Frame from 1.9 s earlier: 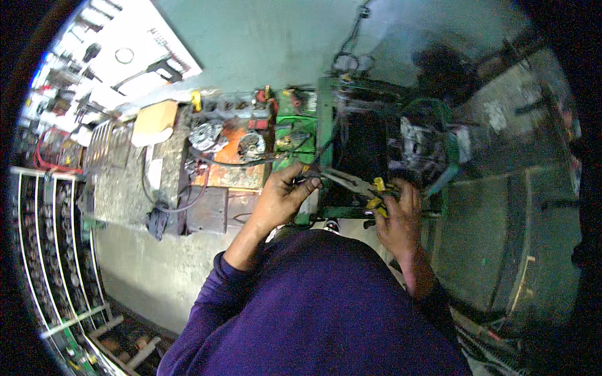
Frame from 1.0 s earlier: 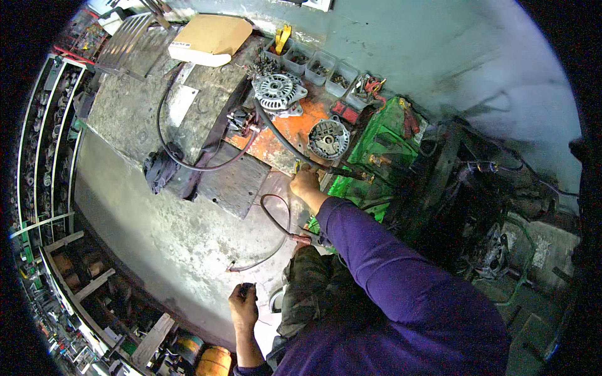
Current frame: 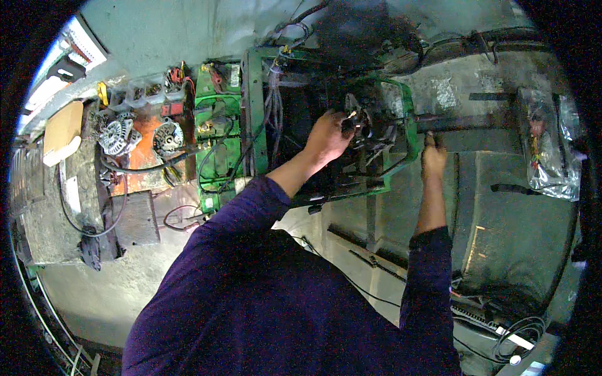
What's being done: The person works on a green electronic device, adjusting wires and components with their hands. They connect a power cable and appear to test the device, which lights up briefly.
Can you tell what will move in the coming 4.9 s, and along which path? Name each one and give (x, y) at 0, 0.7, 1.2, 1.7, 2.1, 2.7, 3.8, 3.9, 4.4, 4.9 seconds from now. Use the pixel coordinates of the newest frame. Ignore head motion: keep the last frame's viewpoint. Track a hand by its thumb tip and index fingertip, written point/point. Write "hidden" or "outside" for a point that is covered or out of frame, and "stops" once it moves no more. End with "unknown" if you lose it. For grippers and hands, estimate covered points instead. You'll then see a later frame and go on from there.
short pink jumper wire: (352, 117) (359, 120) (358, 120) (359, 123) (361, 125) (364, 128) (364, 127) (362, 129) (351, 144) (351, 144)
left hand: (354, 126)/(347, 118) (364, 127)/(361, 115) (365, 129)/(362, 118) (363, 129)/(364, 120) (364, 134)/(365, 122) (362, 136)/(364, 122) (364, 132)/(364, 119) (356, 127)/(354, 118) (274, 94)/(272, 97) (349, 148)/(351, 132)
right hand: (428, 131)/(433, 135) (401, 126)/(390, 123) (400, 123)/(389, 121) (397, 121)/(388, 118) (395, 121)/(385, 117) (396, 125)/(386, 121) (390, 122)/(393, 121) (396, 119)/(383, 117) stops

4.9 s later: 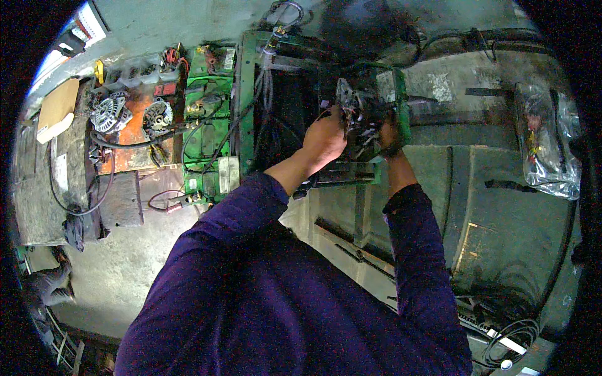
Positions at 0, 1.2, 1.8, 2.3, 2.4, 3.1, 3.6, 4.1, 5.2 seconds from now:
short thin brownish jumper wire: hidden (343, 117) (343, 114) (335, 143) (333, 149) (321, 190) stops
left hand: (338, 132)/(341, 117) (346, 122)/(348, 113) (347, 117)/(347, 108) (350, 121)/(349, 115) (350, 122)/(350, 115) (315, 140)/(322, 133) (288, 149)/(289, 150) (271, 176)/(274, 165) (244, 186)/(256, 157)
right hand: (390, 110)/(377, 110) (385, 117)/(384, 113) (383, 121)/(388, 109) (384, 121)/(388, 112) (384, 120)/(389, 111) (383, 119)/(387, 110) (383, 118)/(385, 110) (395, 131)/(397, 126) (228, 216)/(228, 216)

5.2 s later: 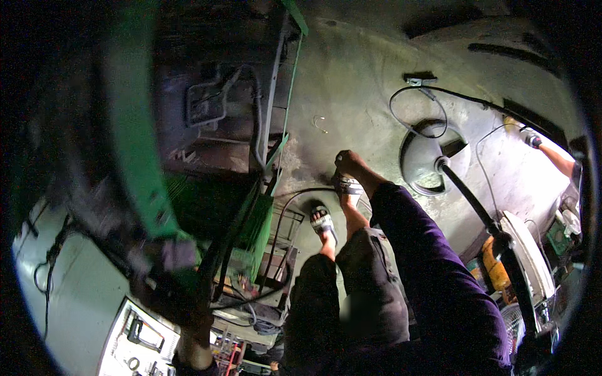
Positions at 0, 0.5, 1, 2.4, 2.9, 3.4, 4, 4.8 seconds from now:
short thin brownish jumper wire: (319, 123) (320, 122) hidden (32, 249) (22, 239) (24, 236) hidden hidden
left hand: (208, 274)/(160, 254) (205, 255)/(165, 240) (207, 276)/(163, 263) (27, 256)/(27, 229) unknown
right hand: (337, 166)/(339, 164) (327, 134)/(329, 132) (349, 185)/(353, 180) unknown

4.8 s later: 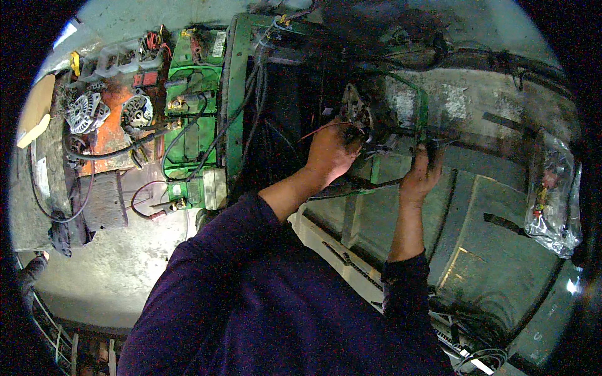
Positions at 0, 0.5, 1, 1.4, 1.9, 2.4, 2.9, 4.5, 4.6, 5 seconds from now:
short thin brownish jumper wire: (354, 133) (353, 133) (355, 138) (319, 137) stops
black jumper cable with clamp: (190, 112) (190, 112) (190, 112) (190, 112) (190, 112) (190, 112) (211, 108) (166, 281) (163, 286) (145, 253)
left hand: (358, 142)/(356, 129) (358, 141)/(358, 135) (360, 145)/(359, 137) (248, 218)/(249, 205) (168, 238)/(158, 230) (161, 138)/(162, 126) (213, 87)/(218, 91) (151, 284)/(153, 274) (146, 282)/(148, 276) (130, 269)/(138, 247)
right hand: (423, 148)/(424, 141) (420, 147)/(428, 138) (420, 145)/(423, 138) (411, 136)/(416, 128) (407, 128)/(415, 120) (418, 132)/(424, 133) (431, 153)/(432, 149) (440, 144)/(442, 135) (432, 160)/(446, 155) (155, 280)/(148, 247)

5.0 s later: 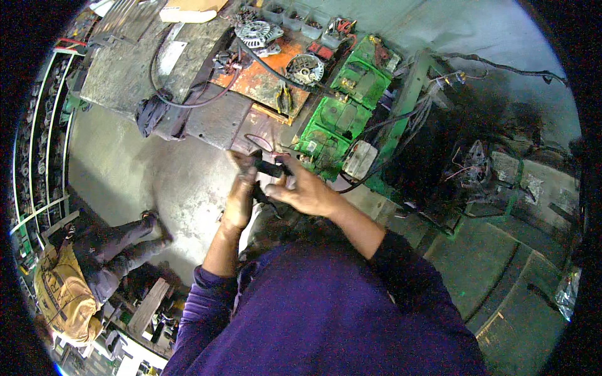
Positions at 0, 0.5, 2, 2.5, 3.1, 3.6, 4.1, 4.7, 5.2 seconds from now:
black jumper cable with clamp: (264, 169) (375, 195) (398, 191) (386, 195) (331, 168) (232, 204) (244, 229) (300, 179) (296, 173)
red cable with clamp: (258, 145) (255, 139) (232, 146) (231, 145) (254, 137) stops
left hand: (250, 166)/(261, 160) (274, 171)/(280, 141) (212, 108)/(201, 104) (168, 166)/(166, 163) (249, 164)/(259, 166) (230, 202)/(235, 205) (232, 225)/(241, 226) (292, 184)/(295, 175) (295, 185)/(289, 181)
right hand: (270, 191)/(279, 163) (380, 193)/(376, 180) (406, 195)/(399, 179) (391, 200)/(389, 182) (334, 184)/(340, 172) (315, 203)/(315, 186) (322, 192)/(314, 170) (331, 207)/(331, 187) (345, 222)/(346, 208)

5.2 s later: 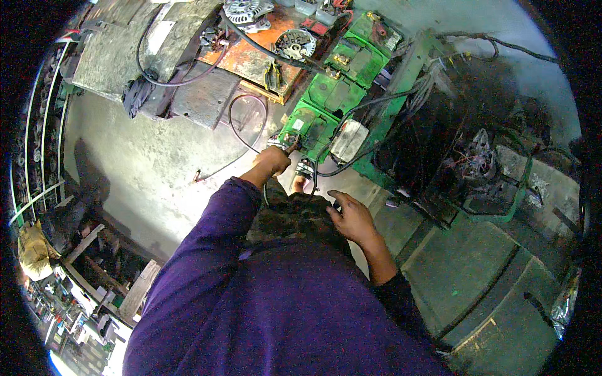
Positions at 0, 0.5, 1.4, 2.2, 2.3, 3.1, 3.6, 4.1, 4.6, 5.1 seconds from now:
black jumper cable with clamp: (282, 153) (262, 146) (264, 152) (282, 156) (282, 156) (302, 163) (306, 163) (300, 151) (299, 141) (294, 135)
left hand: (280, 166)/(275, 161) (263, 150)/(253, 149) (266, 160)/(270, 161) (291, 161)/(296, 155) (292, 160)/(296, 155) (306, 160)/(304, 160) (299, 136)/(312, 142) (285, 136)/(287, 144) (205, 41)/(206, 46) (165, 83)/(164, 89)
right hand: (330, 208)/(332, 193) (335, 206)/(338, 191) (335, 207)/(338, 193) (331, 194)/(336, 179) (332, 194)/(337, 180) (342, 187)/(348, 174) (347, 188)/(351, 175) (365, 179)/(370, 169) (334, 155)/(341, 143) (324, 145)/(330, 136)

